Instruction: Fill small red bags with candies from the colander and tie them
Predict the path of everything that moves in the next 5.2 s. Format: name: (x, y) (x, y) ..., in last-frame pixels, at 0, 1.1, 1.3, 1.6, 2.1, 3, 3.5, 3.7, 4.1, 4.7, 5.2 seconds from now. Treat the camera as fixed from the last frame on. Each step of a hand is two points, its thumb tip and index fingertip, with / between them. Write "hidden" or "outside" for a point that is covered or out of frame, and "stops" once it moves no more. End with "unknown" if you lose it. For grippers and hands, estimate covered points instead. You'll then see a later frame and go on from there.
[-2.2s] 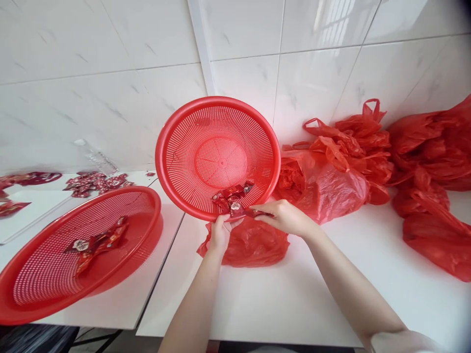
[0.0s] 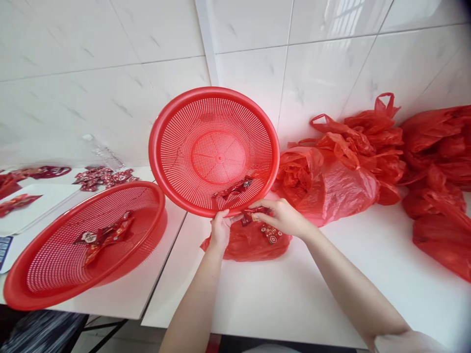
red plastic colander: (214, 152) (240, 152) (219, 150) (243, 152) (246, 152) (266, 153) (219, 151) (198, 148) (240, 127) (233, 125) (33, 306)
red plastic colander: (89, 244) (89, 244) (89, 244) (89, 244) (89, 244) (89, 244) (89, 244) (89, 244) (89, 244) (147, 212) (212, 178)
bunch of dark red wrapped candies: (235, 189) (252, 196) (242, 189) (253, 195) (254, 190) (258, 199) (256, 234) stops
bunch of red candy packets: (106, 236) (106, 236) (106, 236) (106, 236) (106, 236) (106, 236) (106, 236) (106, 236) (106, 236) (162, 204) (224, 173)
left hand: (229, 208)/(233, 203) (241, 214)/(243, 204) (232, 210)/(236, 204) (243, 216)/(244, 206) (242, 215)/(244, 208) (247, 220)/(247, 212) (228, 209)/(232, 202) (219, 207)/(222, 199) (189, 207)/(189, 203) (201, 209)/(201, 206) (211, 203)/(211, 203)
right hand: (255, 216)/(247, 210) (253, 215)/(243, 212) (256, 214)/(245, 211) (257, 206)/(250, 201) (254, 222)/(246, 211) (251, 218)/(250, 197) (255, 218)/(240, 211) (249, 215)/(246, 211) (275, 186)/(267, 189) (289, 191)/(270, 191) (150, 270)/(151, 287)

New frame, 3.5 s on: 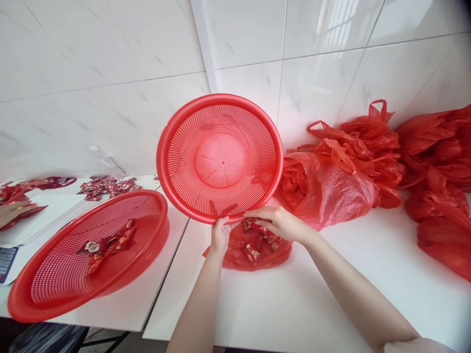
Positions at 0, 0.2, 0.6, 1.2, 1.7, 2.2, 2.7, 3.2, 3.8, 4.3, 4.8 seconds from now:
red plastic colander: (220, 159) (200, 157) (240, 138) (232, 138) (47, 312) (91, 265) (96, 261) stops
red plastic colander: (93, 255) (93, 255) (93, 255) (150, 220) (214, 185) stops
small red plastic bag: (255, 246) (255, 246) (255, 246) (255, 246) (255, 246) (255, 246) (252, 246) (260, 257) (267, 279) (263, 253) (260, 262)
bunch of red candy packets: (108, 246) (108, 246) (108, 246) (165, 212) (226, 180) stops
left hand: (229, 216)/(233, 209) (220, 214)/(223, 205) (191, 215)/(192, 211) (203, 216)/(203, 213) (213, 210)/(213, 210) (214, 209)/(215, 209) (225, 248)/(213, 234) (197, 207)/(198, 206) (278, 213)/(276, 204) (258, 196)/(273, 204) (260, 207)/(265, 224)
right hand: (256, 224)/(241, 218) (251, 221)/(248, 217) (275, 192)/(267, 195) (287, 197)/(270, 197) (154, 278)/(154, 296) (148, 268)/(151, 273) (281, 230)/(287, 215) (310, 187)/(306, 180) (270, 212)/(251, 200) (290, 193)/(289, 192) (278, 227)/(268, 211)

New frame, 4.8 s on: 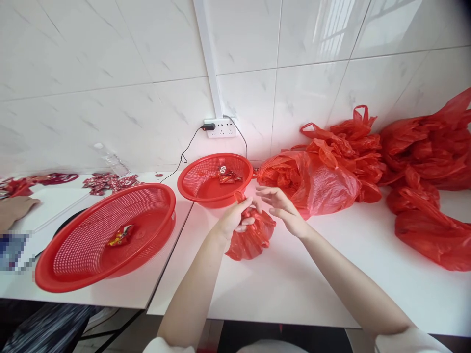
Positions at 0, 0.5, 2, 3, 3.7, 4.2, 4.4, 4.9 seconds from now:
small red plastic bag: (251, 233) (253, 238) (248, 240) (462, 210) outside stops
small red plastic bag: hidden hidden hidden hidden hidden (275, 179) (282, 174) (281, 211)
left hand: (253, 196)/(258, 210) (247, 206)/(258, 199) (206, 214)/(214, 216) (218, 216)/(221, 218) (243, 216)/(245, 217) (285, 199)/(286, 189) unknown
right hand: (268, 211)/(260, 199) (259, 203)/(259, 210) (262, 240)/(250, 238) (397, 179)/(392, 179) (290, 194)/(293, 196) (287, 186)/(288, 187) (300, 180)/(305, 190) (290, 190)/(296, 200)

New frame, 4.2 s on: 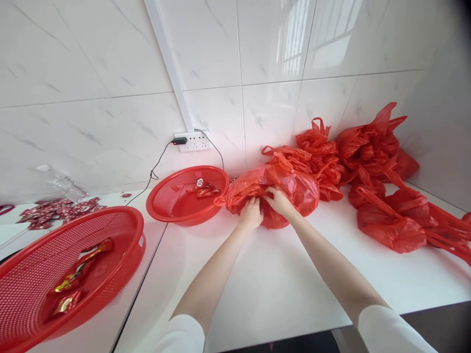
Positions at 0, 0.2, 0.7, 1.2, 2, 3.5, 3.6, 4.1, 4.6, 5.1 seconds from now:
red plastic colander: (188, 194) (188, 194) (188, 194) (188, 194) (188, 194) (188, 194) (188, 195) (182, 178) (206, 176) (202, 174)
small red plastic bag: (250, 190) (251, 187) (249, 227) (250, 233) (222, 248) (220, 258) (219, 252) stops
bunch of red candy packets: (205, 188) (205, 188) (205, 188) (205, 188) (205, 188) (205, 188) (202, 190) (207, 191) (221, 204) (219, 204)
right hand: (263, 195)/(264, 196) (271, 191)/(277, 199) (261, 202)/(269, 210) (252, 203)/(247, 204) (245, 249)/(241, 250) (228, 230)/(225, 227) (227, 222)/(224, 218) (239, 205)/(235, 203) (226, 230)/(218, 214) (225, 228)/(217, 228)

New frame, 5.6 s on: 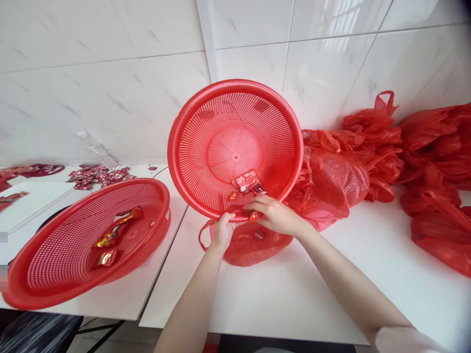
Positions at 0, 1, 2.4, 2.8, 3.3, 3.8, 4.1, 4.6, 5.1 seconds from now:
red plastic colander: (235, 151) (224, 149) (226, 153) (229, 154) (221, 151) (231, 149) (220, 150) (241, 159) (213, 157)
bunch of red candy packets: (247, 185) (240, 185) (241, 185) (243, 185) (239, 182) (244, 181) (236, 180) (252, 201) (253, 225)
left hand: (236, 213)/(240, 206) (232, 210)/(236, 206) (231, 211)/(236, 207) (234, 212)/(237, 206) (229, 210)/(231, 205) (233, 212)/(234, 208) (227, 209)/(230, 205) (239, 216)/(243, 212) (222, 208)/(226, 205)
right hand: (253, 218)/(242, 207) (259, 262)/(259, 256) (257, 246)/(247, 244) (250, 207)/(246, 206) (246, 209)/(241, 204) (253, 205)/(249, 202) (251, 207)/(248, 209) (245, 215)/(244, 196) (257, 213)/(265, 224)

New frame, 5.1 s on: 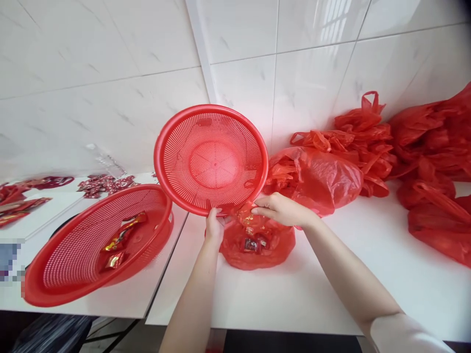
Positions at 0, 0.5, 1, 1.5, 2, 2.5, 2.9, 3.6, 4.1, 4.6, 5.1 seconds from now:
red plastic colander: (102, 243) (102, 243) (100, 243) (167, 205) (212, 178) stops
red plastic colander: (210, 160) (205, 143) (248, 120) (133, 200) (69, 293) (97, 251) stops
small red plastic bag: (258, 243) (258, 243) (258, 243) (258, 243) (258, 243) (258, 243) (253, 245) (267, 217) (267, 224) (270, 203) (277, 208)
bunch of red candy packets: (250, 222) (255, 232) (255, 232) (255, 232) (255, 232) (255, 232) (255, 232) hidden hidden hidden hidden
bunch of gold and red candies: (120, 240) (120, 240) (114, 243) (174, 205) (218, 177) stops
left hand: (221, 208)/(226, 205) (209, 205)/(215, 200) (173, 208)/(173, 211) unknown
right hand: (253, 210)/(261, 220) (261, 179)/(256, 182) (289, 161)/(283, 164) (229, 208)/(220, 210) (151, 254)/(156, 254) (189, 246)/(185, 247) (309, 224)/(288, 214) (274, 155)/(269, 157) (281, 178)/(277, 177) (290, 193)/(279, 186) (267, 209)/(258, 189)

